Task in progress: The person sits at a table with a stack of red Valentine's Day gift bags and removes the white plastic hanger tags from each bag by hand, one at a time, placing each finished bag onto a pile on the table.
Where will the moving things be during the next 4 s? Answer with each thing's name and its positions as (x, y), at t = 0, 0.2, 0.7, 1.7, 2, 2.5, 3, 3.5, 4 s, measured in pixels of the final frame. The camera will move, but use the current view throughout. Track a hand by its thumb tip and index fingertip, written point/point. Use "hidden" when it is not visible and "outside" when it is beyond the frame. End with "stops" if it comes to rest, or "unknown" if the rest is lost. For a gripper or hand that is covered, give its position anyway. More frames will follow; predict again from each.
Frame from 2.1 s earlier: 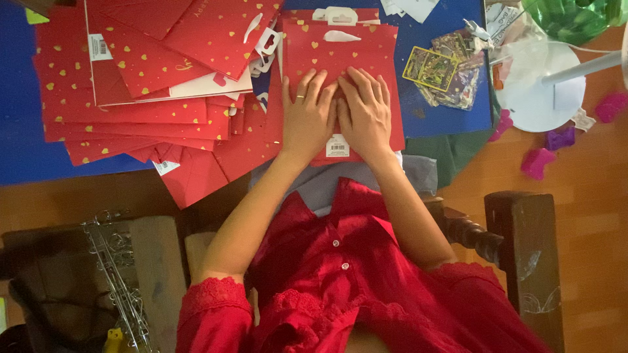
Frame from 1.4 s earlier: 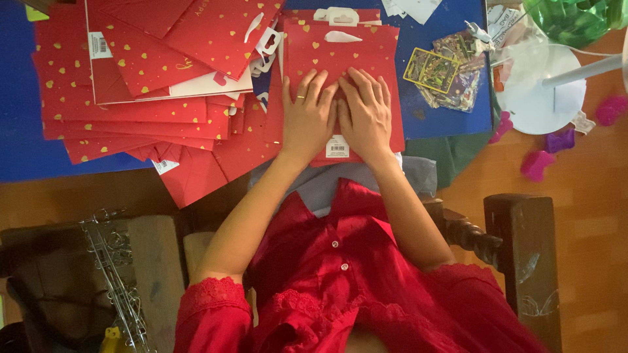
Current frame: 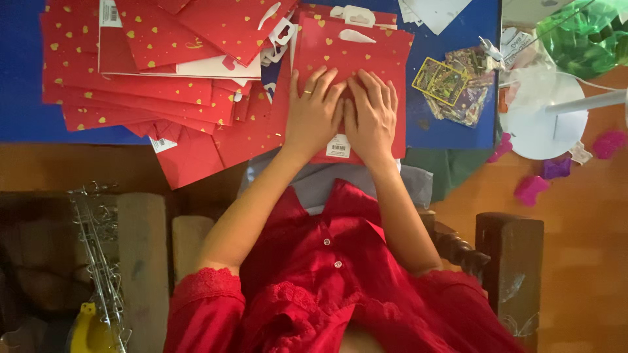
red Valentine's gift bag with gold hearts: (347, 92) (347, 92) (347, 92) (334, 125) (302, 128) (304, 134) stops
white ribbon handle: (356, 36) (356, 36) (356, 36) (350, 78) (342, 91) (344, 122) (344, 119) (342, 114) (337, 132)
left hand: (342, 101)/(341, 83) (341, 99)/(341, 82) (331, 100)/(330, 85) (345, 93)/(329, 86) (336, 81)/(327, 85) (335, 111)/(326, 114) (339, 102)/(331, 107) (335, 94)/(332, 101) (342, 104)/(333, 115)
right hand: (350, 101)/(352, 80) (349, 99)/(351, 78) (350, 103)/(346, 91) (364, 96)/(367, 89) (353, 104)/(353, 101) (347, 88)/(337, 76) (346, 102)/(341, 95) (354, 90)/(356, 102) (352, 114)/(348, 110)

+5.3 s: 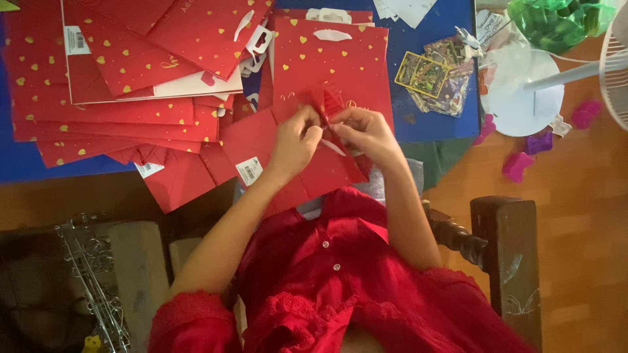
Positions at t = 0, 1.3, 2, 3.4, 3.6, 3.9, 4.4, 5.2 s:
white ribbon handle: (331, 145) (329, 133) (329, 130) (321, 131) (321, 130) (323, 132) (324, 135) (259, 61)
left hand: (314, 127)/(314, 129) (325, 113)/(319, 104) (326, 100)/(324, 101) (320, 111)/(315, 114) (334, 109)/(325, 103) (335, 108)/(327, 108) (334, 110)/(325, 109) (312, 111)/(318, 98)
right hand: (337, 127)/(334, 125) (348, 117)/(341, 110) (348, 113)/(341, 108) (348, 110)/(343, 105) (347, 112)/(342, 106) (348, 111)/(345, 108) (347, 106)/(344, 107) (364, 114)/(355, 101)

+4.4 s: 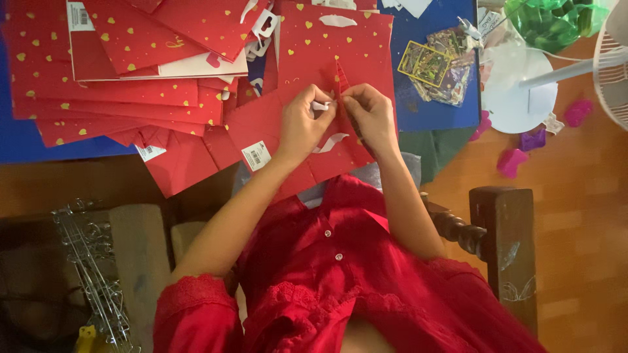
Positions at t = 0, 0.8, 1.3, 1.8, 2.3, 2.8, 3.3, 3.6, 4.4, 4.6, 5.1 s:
white ribbon handle: (324, 127) (262, 50) (283, 80) (280, 78) (279, 84) (328, 140) (343, 134) (361, 117) (365, 119) (380, 109) (377, 108)
left hand: (334, 103)/(326, 102) (313, 103)/(319, 89) (347, 137)/(334, 130) (343, 132)/(325, 130) (332, 132)/(314, 129) (334, 126)/(318, 126) (334, 126)/(316, 126) (333, 126)/(317, 124) (333, 126)/(318, 123) (333, 127)/(316, 124) (332, 124)/(321, 121)
right hand: (347, 99)/(344, 101) (364, 108)/(355, 95) (362, 138)/(353, 125) (342, 144)/(344, 134) (345, 134)/(341, 127) (344, 138)/(343, 133) (345, 142)/(341, 126) (356, 123)/(357, 115) (364, 115)/(365, 111) (366, 120)/(370, 106) (346, 130)/(346, 126)

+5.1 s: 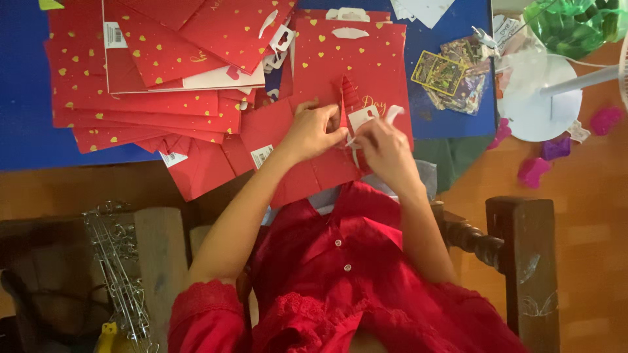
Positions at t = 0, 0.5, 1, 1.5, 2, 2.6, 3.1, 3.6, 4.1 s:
white ribbon handle: (391, 116) (395, 121) (394, 120) (394, 119) (399, 121) (399, 121) (402, 121) (406, 117) (429, 46)
left hand: (346, 132)/(335, 129) (347, 132)/(333, 129) (351, 148)/(342, 143) (343, 152)/(339, 148) (348, 152)/(341, 149) (346, 154)/(342, 149) (360, 145)/(343, 142) (357, 141)/(343, 146) (355, 141)/(334, 149)
right hand: (359, 137)/(359, 134) (358, 140)/(359, 133) (360, 145)/(359, 138) (360, 147)/(354, 138) (366, 141)/(358, 133) (362, 142)/(355, 137) (365, 144)/(355, 133) (371, 129)/(367, 119) (421, 54)/(429, 34)

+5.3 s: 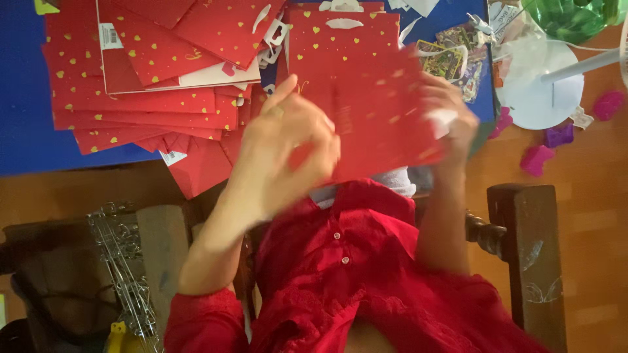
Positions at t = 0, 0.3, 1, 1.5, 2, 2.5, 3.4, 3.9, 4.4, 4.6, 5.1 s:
red Valentine's gift bag with gold hearts: (363, 118) (369, 108) (298, 121) (294, 133) (295, 133) (301, 128) stops
white ribbon handle: hidden hidden (343, 128) (334, 134) (334, 134) (343, 126) (340, 131) (360, 125) (330, 114) (328, 109) (322, 147)
left hand: (331, 145)/(326, 152) (373, 208)/(358, 208) (346, 107)/(333, 100) (336, 115)/(331, 118) (332, 114)/(329, 120) (336, 113)/(332, 106) (322, 111)/(319, 112) (327, 112)/(322, 113) (324, 110)/(321, 112) (324, 105)/(321, 106) (344, 114)/(338, 102)
right hand: (419, 113)/(415, 104) (423, 107)/(422, 114) (356, 126)/(351, 118) (354, 125)/(346, 99) (343, 119)/(345, 109) (354, 107)/(354, 111) (345, 120)/(342, 110) (382, 122)/(377, 115) (353, 118)/(354, 96) (352, 116)/(350, 105) (352, 117)/(352, 107)

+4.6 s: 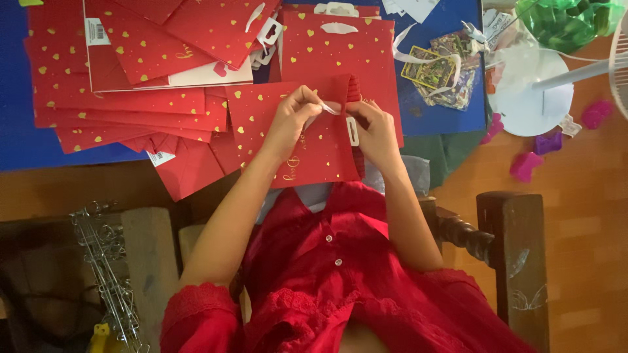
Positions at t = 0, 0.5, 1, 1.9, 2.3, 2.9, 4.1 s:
white ribbon handle: (322, 111) (316, 149) (316, 154) (311, 156) (312, 159) (313, 166) (317, 165)
left hand: (319, 107)/(315, 108) (338, 117)/(333, 104) (332, 118)/(328, 117) (332, 109)/(326, 103) (332, 108)/(325, 104) (336, 115)/(330, 111) (334, 113)/(330, 112)

